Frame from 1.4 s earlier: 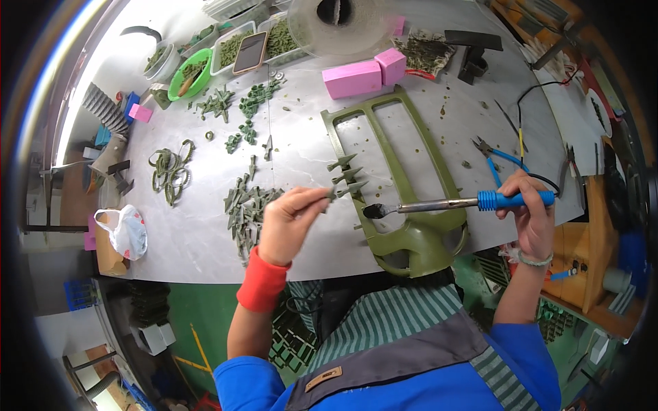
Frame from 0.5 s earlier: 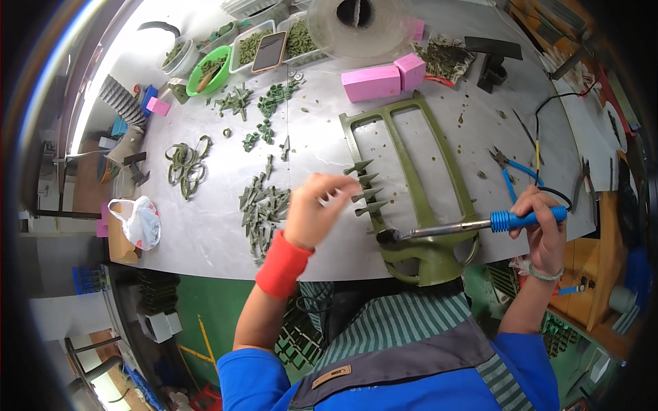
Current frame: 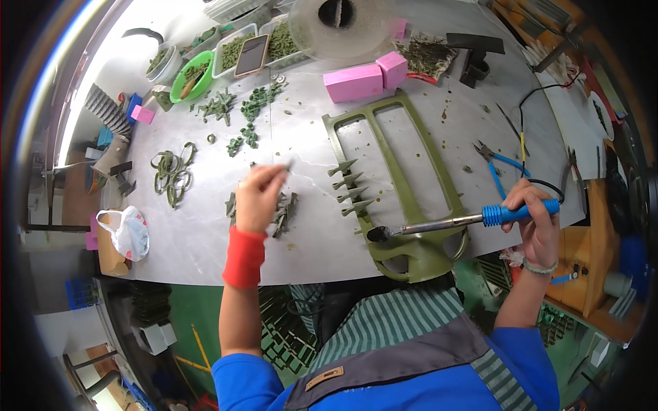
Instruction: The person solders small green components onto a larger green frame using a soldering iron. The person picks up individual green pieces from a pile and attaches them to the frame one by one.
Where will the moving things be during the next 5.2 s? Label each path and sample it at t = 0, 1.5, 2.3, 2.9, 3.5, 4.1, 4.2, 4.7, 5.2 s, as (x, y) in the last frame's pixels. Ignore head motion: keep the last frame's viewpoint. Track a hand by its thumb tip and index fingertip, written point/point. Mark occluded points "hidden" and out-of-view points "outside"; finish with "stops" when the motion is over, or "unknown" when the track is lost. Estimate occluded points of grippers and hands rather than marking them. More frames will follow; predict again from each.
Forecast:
blue-handled soldering iron: (468, 220) (489, 223) (479, 169) (491, 181) (490, 188) (494, 189) (494, 188) (486, 178) (485, 180)
small green spike piece: (287, 167) (362, 224) stops
small green spike piece: hidden hidden hidden hidden hidden (276, 177) (305, 176) (390, 168) (386, 167)
left hand: (282, 177)/(282, 170) (271, 176)/(264, 176) (373, 157)/(376, 148) (370, 148)/(368, 139) (263, 200)/(259, 197) (269, 188)/(269, 184) (296, 185)/(298, 177) (380, 172)/(381, 164) (378, 173)/(379, 165)
right hand: (530, 193)/(514, 208) (553, 198)/(538, 212) (536, 162)/(523, 165) (550, 168)/(536, 176) (552, 171)/(539, 184) (557, 175)/(542, 187) (558, 176)/(541, 185) (542, 169)/(527, 171) (541, 169)/(528, 170)

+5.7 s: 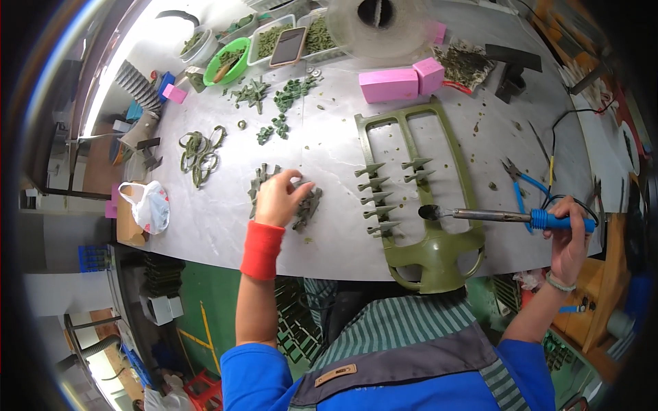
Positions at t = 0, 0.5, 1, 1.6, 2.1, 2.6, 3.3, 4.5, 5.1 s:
blue-handled soldering iron: (514, 217) (518, 218) (513, 204) (521, 218) (521, 223) (523, 217) (522, 219) (524, 226) (520, 220)
small green spike piece: hidden (309, 175) (430, 185) (422, 189) stops
small green spike piece: hidden hidden hidden hidden (296, 187) (416, 200) (431, 200) (422, 203) (422, 203)
left hand: (310, 187)/(299, 182) (308, 183)/(307, 171) (417, 190)/(423, 178) (394, 175)/(394, 164) (296, 193)/(287, 191) (400, 210)/(409, 198) (420, 201)/(425, 192) (412, 223)/(417, 213) (419, 217)/(426, 208)
right hand: (576, 207)/(563, 218) (580, 210)/(565, 218) (568, 198)/(554, 201) (582, 207)/(568, 216) (583, 209)/(568, 220) (581, 209)/(568, 213) (582, 207)/(568, 212) (583, 214)/(570, 218) (575, 205)/(560, 213)

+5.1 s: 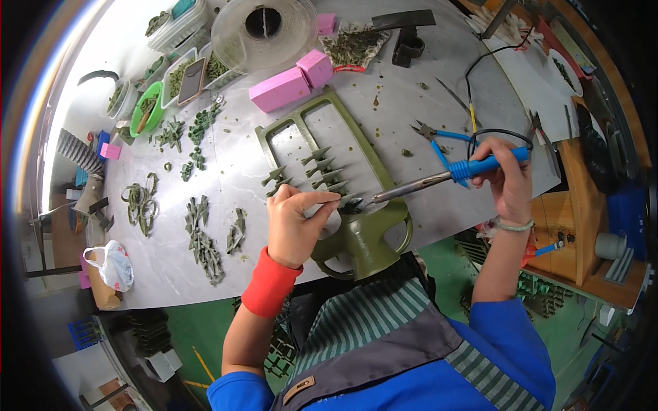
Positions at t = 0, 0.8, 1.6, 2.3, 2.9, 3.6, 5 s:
blue-handled soldering iron: (437, 178) (484, 154) (476, 157) (455, 148) (450, 148) (470, 166) (444, 152)
small green spike piece: (344, 199) (325, 210) stops
small green spike piece: hidden hidden (250, 219) (353, 141) stops
left hand: (331, 208)/(334, 197) (254, 227)/(249, 224) (245, 221)/(243, 216) (342, 148)/(343, 141) (343, 150)/(345, 143) (236, 235)/(226, 235) (346, 160)/(348, 153)
right hand: (497, 141)/(483, 155) (552, 141)/(540, 148) (546, 141)/(532, 148) (519, 134)/(506, 138) (511, 128)/(498, 133) (535, 144)/(526, 154) (504, 131)/(490, 136)

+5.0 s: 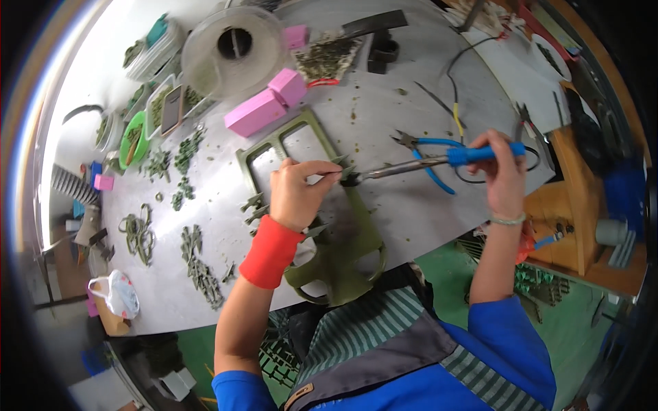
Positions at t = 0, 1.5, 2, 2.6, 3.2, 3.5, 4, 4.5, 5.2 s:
blue-handled soldering iron: (434, 161) (471, 182) (453, 173) (474, 183) (473, 187) (474, 188) (467, 186) (448, 178) (480, 195)
small green spike piece: hidden (227, 225) (355, 182) (362, 176) (356, 183) stops
small green spike piece: hidden hidden hidden hidden hidden (228, 236) (344, 200) (361, 193) (362, 196)
left hand: (333, 177)/(335, 169) (225, 237)/(221, 229) (342, 195)/(344, 181) (346, 183)/(345, 172) (205, 240)/(205, 235) (223, 245)/(216, 245) (325, 216)/(327, 202) (351, 203)/(352, 192) (235, 272)/(226, 267)
right hand: (495, 134)/(481, 141) (537, 151)/(524, 159) (515, 146)/(502, 151) (540, 153)/(527, 155) (537, 152)/(527, 165) (541, 154)/(531, 165) (532, 154)/(520, 163) (508, 150)/(494, 158) (544, 158)/(534, 170)

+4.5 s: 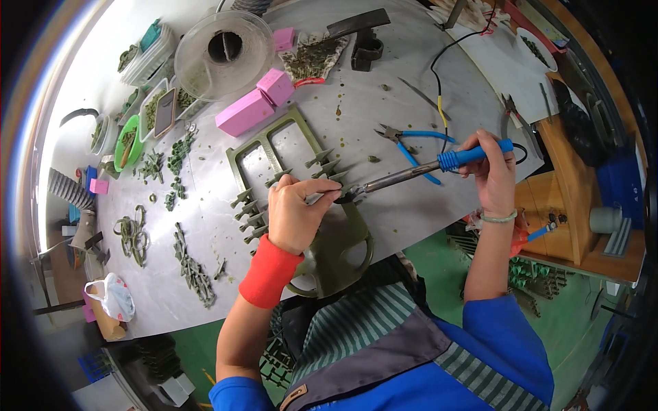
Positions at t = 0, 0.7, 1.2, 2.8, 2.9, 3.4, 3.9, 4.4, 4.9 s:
blue-handled soldering iron: (427, 167) (461, 183) (458, 182) (473, 132) (468, 128) (447, 112) (440, 113) (430, 112) (420, 107)
large green frame: (300, 203) (300, 203) (300, 203) (291, 207) (281, 214) stops
small green spike piece: (344, 190) (326, 205) stops
small green spike piece: (220, 269) (227, 267) (316, 218) (322, 223) stops
small green spike piece: hidden hidden hidden hidden hidden hidden (195, 249) (192, 239) (203, 210)
left hand: (332, 198)/(333, 187) (225, 274)/(215, 270) (302, 232)/(306, 218) (301, 296)/(291, 288) (294, 302)/(284, 292) (233, 287)/(228, 285) (194, 254)/(186, 253) (189, 247)/(186, 241) (190, 222)/(190, 213)
right hand: (484, 134)/(471, 144) (523, 140)/(514, 154) (520, 145)/(508, 156) (541, 127)/(531, 129) (536, 122)/(526, 123) (521, 102)/(510, 105) (510, 97)/(500, 102) (499, 92)/(487, 99) (493, 84)/(482, 90)

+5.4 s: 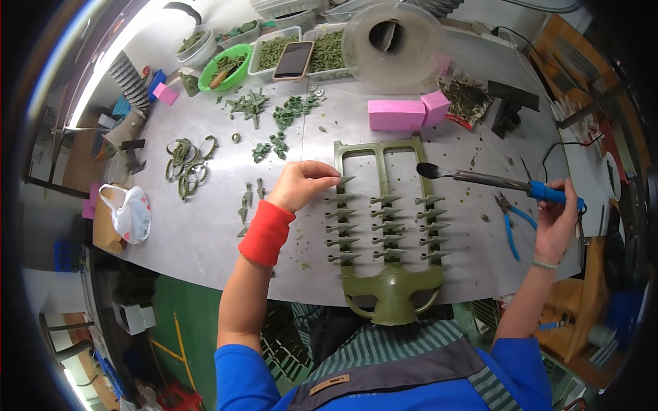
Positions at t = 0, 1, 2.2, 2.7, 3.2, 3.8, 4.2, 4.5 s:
blue-handled soldering iron: (510, 184) (425, 166) (460, 166) (470, 168) (460, 170) (491, 172) (496, 169) (501, 171)
small green spike piece: hidden hidden hidden (364, 181) (380, 190) stops
left hand: (336, 182)/(337, 178) (329, 187)/(330, 185) (269, 190)/(268, 187) (359, 184)/(362, 174) (374, 188)/(375, 183) (259, 169)/(256, 170) (255, 191)/(253, 188) (259, 189)/(248, 190)
right hand: (571, 182)/(558, 186) (478, 136)/(465, 147) (517, 139)/(505, 150) (522, 143)/(510, 152) (507, 144)/(496, 154) (544, 149)/(534, 158) (551, 148)/(541, 157) (556, 153)/(546, 160)

